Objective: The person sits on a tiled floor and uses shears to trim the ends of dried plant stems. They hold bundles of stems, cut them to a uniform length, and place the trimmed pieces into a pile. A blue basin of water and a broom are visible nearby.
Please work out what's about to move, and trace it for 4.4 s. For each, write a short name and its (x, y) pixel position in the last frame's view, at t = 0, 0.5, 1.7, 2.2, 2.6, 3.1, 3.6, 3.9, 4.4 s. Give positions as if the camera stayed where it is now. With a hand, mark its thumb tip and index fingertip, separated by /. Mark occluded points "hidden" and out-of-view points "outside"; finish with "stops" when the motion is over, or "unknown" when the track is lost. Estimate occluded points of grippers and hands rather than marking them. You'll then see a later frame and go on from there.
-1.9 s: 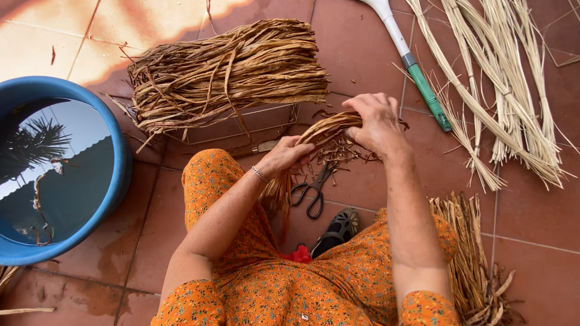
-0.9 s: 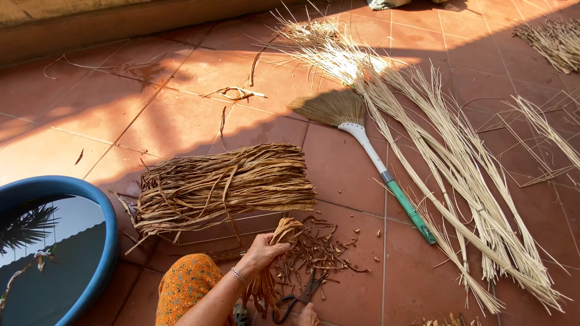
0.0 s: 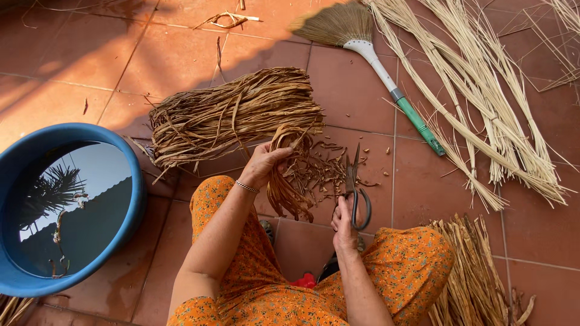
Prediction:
black-handled metal shears: (353, 187) (330, 191) (291, 209) (298, 202) (304, 196) (309, 193) (311, 195) (323, 196) (307, 201)
bunch of dried brown stems: (281, 161) (280, 166) (269, 154) (275, 162) (273, 161) (269, 159) (266, 158) (263, 158) (271, 135)
left hand: (290, 149)/(287, 153) (289, 152)/(284, 154) (280, 143)/(277, 139) (285, 154)/(282, 148) (281, 153)/(280, 148) (274, 150)/(273, 146) (272, 149)/(272, 146) (272, 146)/(269, 144) (281, 129)/(280, 138)
right hand: (341, 202)/(341, 207) (338, 203)/(344, 189) (307, 216)/(282, 216) (302, 207)/(291, 202) (311, 203)/(297, 188) (319, 198)/(301, 184) (314, 199)/(300, 203) (333, 196)/(308, 197) (324, 199)/(293, 201)

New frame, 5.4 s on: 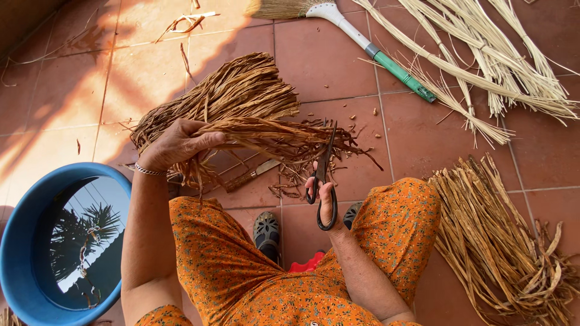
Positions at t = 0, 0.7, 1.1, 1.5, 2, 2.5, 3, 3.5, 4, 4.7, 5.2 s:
black-handled metal shears: (322, 177) (318, 176) (322, 179) (329, 177) (306, 186) (295, 182) (305, 170) (294, 193) (300, 185) (315, 175) (283, 191)
bunch of dried brown stems: (231, 131) (225, 129) (221, 127) (217, 122) (217, 116) (239, 113) (259, 126) (241, 112) (229, 113) (220, 109) (217, 117)
left hand: (221, 138)/(213, 151) (210, 138)/(213, 131) (205, 135)/(209, 128) (211, 132)/(214, 126) (213, 117)/(217, 119) (252, 105)/(247, 123) (277, 116)/(267, 131) (256, 111)/(257, 111) (240, 100)/(238, 114) (236, 117)/(238, 109) (230, 129)/(233, 117)
right hand: (332, 183)/(316, 162) (338, 181)/(305, 169) (332, 181)/(306, 183) (336, 178)/(314, 179) (307, 199)/(300, 183) (289, 194)/(300, 175) (294, 174)/(310, 160) (288, 204)/(304, 203) (295, 191)/(301, 181) (329, 173)/(303, 177) (290, 196)/(288, 205)

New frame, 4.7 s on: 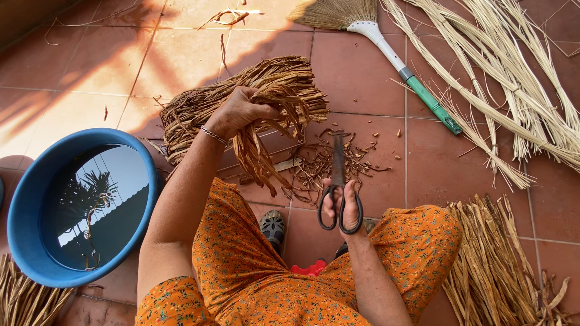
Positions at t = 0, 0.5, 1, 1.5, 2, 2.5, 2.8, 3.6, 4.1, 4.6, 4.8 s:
black-handled metal shears: (339, 183) (304, 194) (308, 193) (310, 192) (315, 194) (313, 193) (311, 192) (327, 189) (309, 195) (315, 194) (310, 196)
bunch of dried brown stems: (263, 104) (260, 111) (261, 111) (262, 113) (256, 112) (260, 116) (262, 121) (249, 113) (248, 118) stops
left hand: (277, 114)/(279, 107) (270, 124)/(275, 113) (270, 127)/(274, 118) (267, 131)/(276, 120) (264, 130)/(274, 116) (264, 134)/(274, 124) (268, 140)/(276, 128) (251, 131)/(257, 119) (253, 135)/(257, 128) stops
right hand: (354, 183)/(325, 183) (312, 199)/(306, 208) (332, 193)/(294, 198) (336, 191)/(297, 198) (341, 194)/(301, 200) (342, 192)/(299, 201) (335, 189)/(298, 201) (344, 191)/(311, 189) (325, 196)/(297, 198) (337, 194)/(303, 199) (336, 194)/(298, 203)

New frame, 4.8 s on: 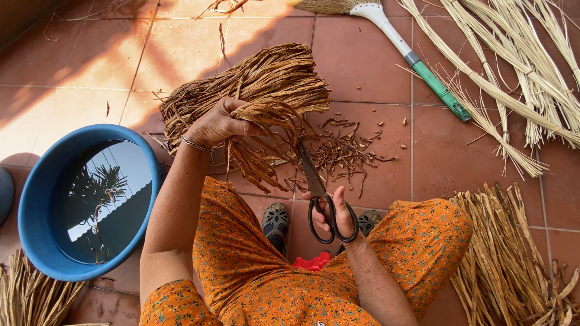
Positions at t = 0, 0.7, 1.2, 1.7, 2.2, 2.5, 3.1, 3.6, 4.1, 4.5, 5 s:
black-handled metal shears: (317, 189) (322, 184) (330, 183) (332, 190) (326, 197) (334, 209) stops
bunch of dried brown stems: (251, 113) (258, 135) (266, 129) (272, 130) (287, 133) (300, 129) (393, 147) (457, 196) outside outside (493, 292)
left hand: (256, 132)/(263, 121) (259, 151)/(267, 139) (273, 140)/(277, 136) (286, 131)/(287, 114) (292, 130)/(296, 112) (309, 127)/(308, 108) (364, 178)/(376, 133) (440, 190)/(448, 187) (477, 256)/(522, 234) (397, 186)/(405, 171) (341, 181)/(342, 170)
right hand: (344, 188)/(305, 197) (344, 187)/(308, 190) (341, 180)/(318, 189) (326, 200)/(343, 191) (320, 194)/(325, 195) (288, 167)/(307, 142) (401, 140)/(393, 137) outside/(579, 232) outside outside outside

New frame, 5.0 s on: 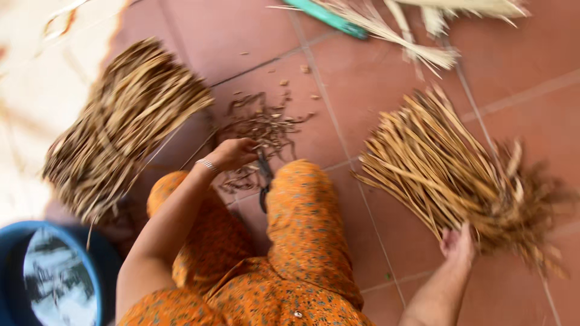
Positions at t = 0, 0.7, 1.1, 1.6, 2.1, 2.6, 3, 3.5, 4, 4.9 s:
bunch of dried brown stems: hidden hidden (140, 128) (146, 122) (241, 144) (237, 149) (239, 164) (238, 176) (244, 174) (243, 165)
left hand: (257, 158)/(255, 145) (154, 118)/(136, 110) (155, 128)/(130, 119) (147, 117)/(152, 112) (241, 179)/(237, 149) (223, 151)/(231, 146) (205, 138)/(217, 137) (178, 138)/(185, 133) (166, 138)/(174, 134) (206, 141)/(218, 136)
right hand: (469, 211)/(448, 222) (323, 111)/(324, 109) (240, 127)/(242, 125) (226, 140)/(231, 138) (234, 122)/(235, 120) (227, 151)/(223, 141) (231, 176)/(225, 170) (243, 185)/(239, 176) (242, 171)/(244, 169) (248, 177)/(249, 163)

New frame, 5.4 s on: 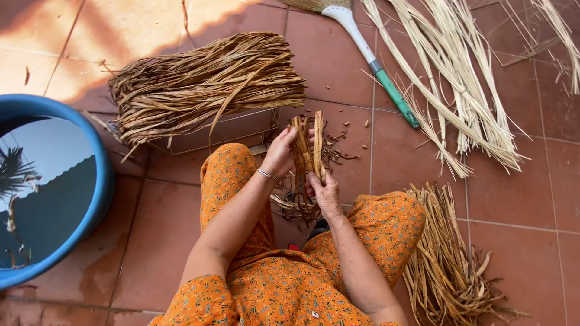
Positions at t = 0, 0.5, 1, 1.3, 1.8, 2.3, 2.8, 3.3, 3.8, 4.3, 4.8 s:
bunch of dried brown stems: (310, 163) (302, 161) (302, 165) (301, 165) (307, 164) (315, 169) (320, 167) (316, 160) (323, 169) (318, 170) (309, 168)
single dried brown stem: hidden hidden hidden hidden hidden (241, 91) (246, 83) (263, 164) (275, 183) (298, 170) (299, 172)
left hand: (295, 126)/(304, 125) (296, 130)/(300, 130) (302, 139)/(304, 138) (304, 140)/(306, 138) (311, 141)/(313, 140) (257, 90)/(256, 76) (258, 79)/(257, 79) (306, 170)/(299, 167) (308, 179)/(301, 187) (302, 150)/(308, 150) (307, 156)/(310, 160)
right hand: (312, 174)/(309, 174) (304, 177)/(309, 165) (310, 172)/(313, 165) (308, 175)/(307, 170) (298, 168)/(299, 159) (313, 159)/(307, 162) (312, 159)/(312, 160) (325, 144)/(317, 139) (326, 155)/(320, 147) (313, 163)/(308, 160) (304, 165)/(298, 163)

